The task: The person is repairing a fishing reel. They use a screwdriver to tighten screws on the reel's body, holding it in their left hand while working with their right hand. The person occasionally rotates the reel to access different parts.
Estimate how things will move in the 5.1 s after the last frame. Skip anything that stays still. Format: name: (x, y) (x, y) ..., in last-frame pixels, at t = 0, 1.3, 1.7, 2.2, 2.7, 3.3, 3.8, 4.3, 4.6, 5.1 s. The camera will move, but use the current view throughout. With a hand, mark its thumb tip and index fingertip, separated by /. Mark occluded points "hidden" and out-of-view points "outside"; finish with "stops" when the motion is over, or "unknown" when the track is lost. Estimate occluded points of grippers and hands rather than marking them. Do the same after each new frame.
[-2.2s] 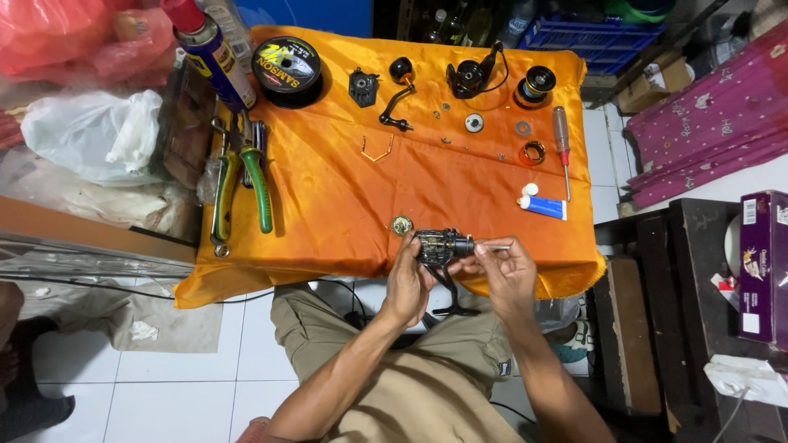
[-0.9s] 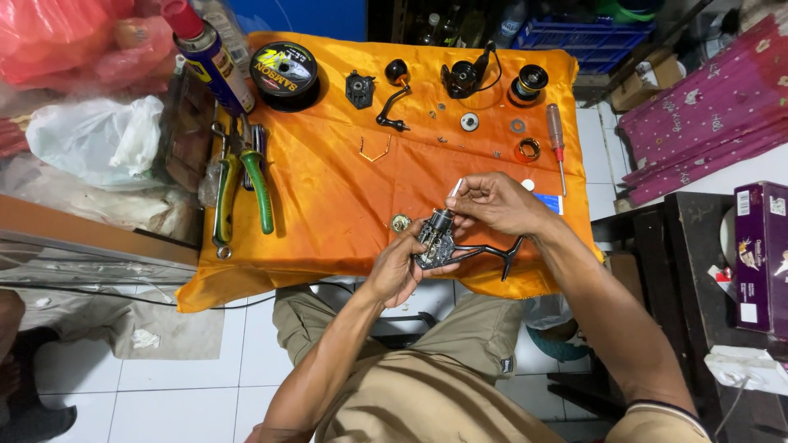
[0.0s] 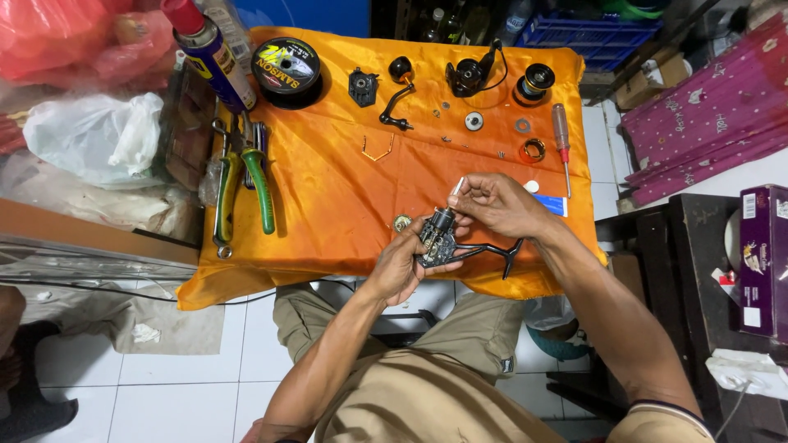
black fishing reel body: (438, 242) (438, 243) (438, 243) (435, 239) (436, 238) (438, 240) (414, 234) (339, 230) (317, 226) (317, 221)
thin metal shaft: (456, 192) (459, 196) (460, 193) (452, 192) (452, 191) (452, 192) (427, 182) (337, 177) (308, 172) (306, 167)
left hand: (429, 249)/(446, 214) (426, 250)/(445, 216) (418, 225)/(447, 214) (421, 220)/(441, 212) (428, 241)/(442, 210) (432, 246)/(444, 211) (406, 243)/(417, 207) (315, 223)/(333, 204) (296, 219)/(311, 200) (297, 215)/(314, 197)
right hand: (449, 202)/(452, 207) (453, 198)/(454, 209) (452, 200)/(456, 206) (448, 198)/(452, 197) (450, 197)/(451, 199) (449, 196)/(452, 199) (424, 189)/(425, 190) (334, 179)/(339, 182) (303, 171)/(310, 176) (304, 171)/(310, 176)

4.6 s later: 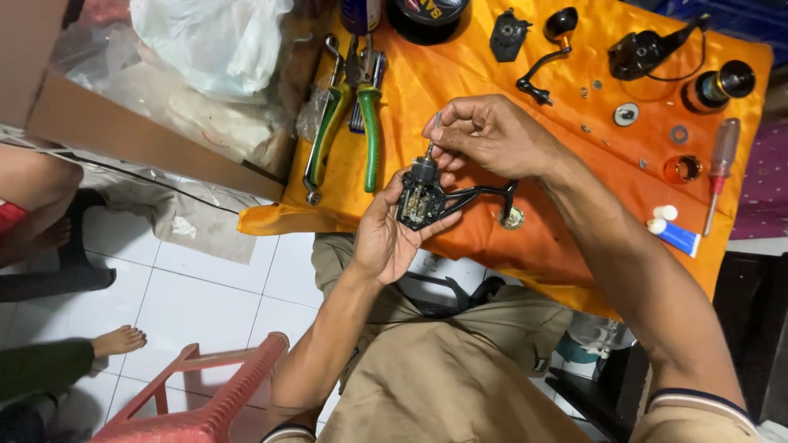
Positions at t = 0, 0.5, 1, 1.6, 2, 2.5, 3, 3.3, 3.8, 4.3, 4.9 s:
black fishing reel body: (421, 198) (420, 191) (435, 170) (442, 153) (439, 155) (443, 164) (423, 198) (395, 233) (388, 280) (378, 306) (362, 306)
thin metal shaft: (433, 135) (429, 128) (447, 103) (453, 83) (448, 85) (453, 97) (429, 132) (391, 173) (383, 224) (369, 252) (349, 252)
left hand: (401, 184)/(423, 166) (399, 178)/(422, 161) (417, 159)/(437, 138) (421, 141)/(442, 124) (419, 145)/(439, 126) (423, 153)/(445, 134) (403, 190)/(425, 168) (374, 224)/(398, 202) (365, 272)/(390, 246) (356, 298)/(374, 274) (341, 303)/(361, 273)
right hand: (430, 134)/(432, 140) (428, 133)/(429, 138) (444, 109)/(443, 114) (451, 92)/(451, 100) (447, 95)/(442, 102) (453, 99)/(449, 112) (426, 140)/(424, 150) (391, 178)/(392, 186) (382, 232)/(380, 236) (370, 260)/(369, 263) (351, 260)/(350, 263)

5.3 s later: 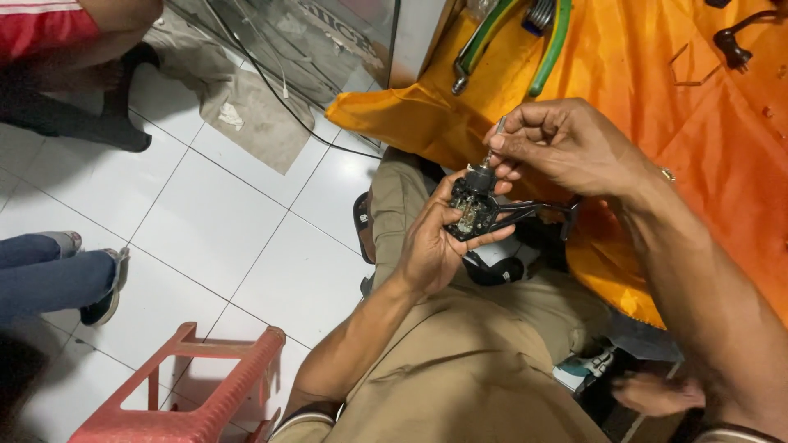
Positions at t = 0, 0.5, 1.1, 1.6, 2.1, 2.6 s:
black fishing reel body: (474, 208) (448, 207) (481, 189) (501, 180) (530, 171) (540, 171)
thin metal shaft: (495, 140) (460, 139) (503, 116) (532, 103) (569, 94) (582, 95)
left hand: (461, 210)/(479, 176) (439, 210)/(452, 176) (474, 190)/(488, 157) (487, 182)/(507, 147) (524, 173)/(535, 141) (528, 175)/(547, 139)
right hand: (493, 146)/(488, 156) (461, 147)/(450, 150) (498, 124)/(496, 137) (527, 112)/(525, 128) (564, 104)/(557, 118) (577, 103)/(572, 119)

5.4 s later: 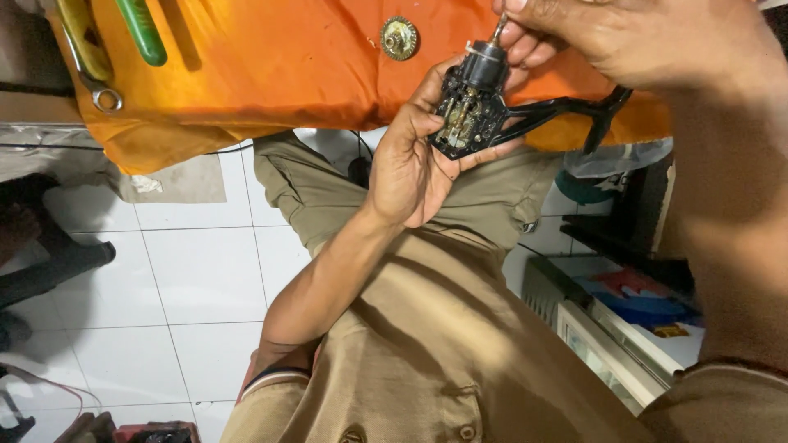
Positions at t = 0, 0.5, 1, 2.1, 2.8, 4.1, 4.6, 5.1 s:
black fishing reel body: (473, 108) (458, 124) (449, 125) (449, 124) (451, 125) (453, 127) (457, 131) (451, 135)
thin metal shaft: hidden (483, 41) (471, 41) (467, 41) (469, 43) (476, 48) (477, 53) (474, 60)
left hand: (444, 119)/(472, 63) (436, 130)/(464, 75) (434, 134)/(458, 79) (430, 134)/(460, 77) (439, 143)/(459, 78) (441, 161)/(457, 82) (449, 158)/(468, 87) (433, 148)/(461, 89)

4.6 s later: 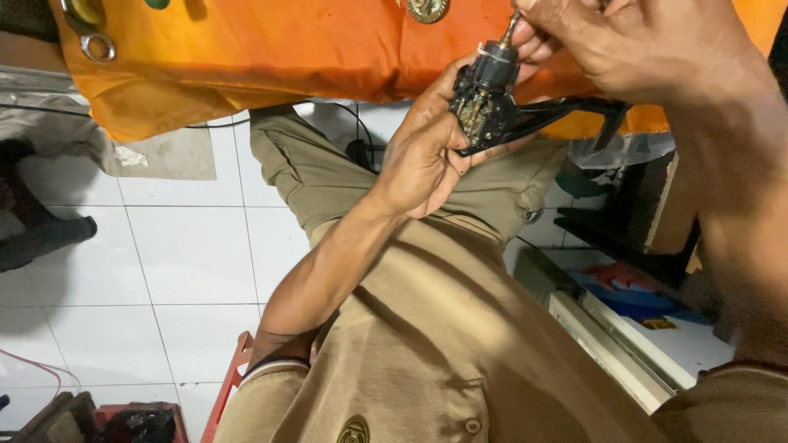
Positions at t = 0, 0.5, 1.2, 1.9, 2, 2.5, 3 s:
black fishing reel body: (485, 105) (477, 109) (448, 109) (435, 108) (437, 109) (441, 113) (444, 114)
thin metal shaft: (513, 20) (505, 30) (472, 32) (463, 27) (464, 27) (468, 29) (471, 30)
left hand: (475, 134)/(501, 57) (459, 122)/(491, 60) (415, 87)/(463, 53) (404, 87)/(445, 60) (406, 89)/(446, 63) (413, 93)/(451, 64) (405, 101)/(459, 67)
right hand: outside/(526, 37) (531, 48)/(505, 50) (511, 33)/(488, 52) (486, 54)/(469, 47) (490, 26)/(471, 45) unknown

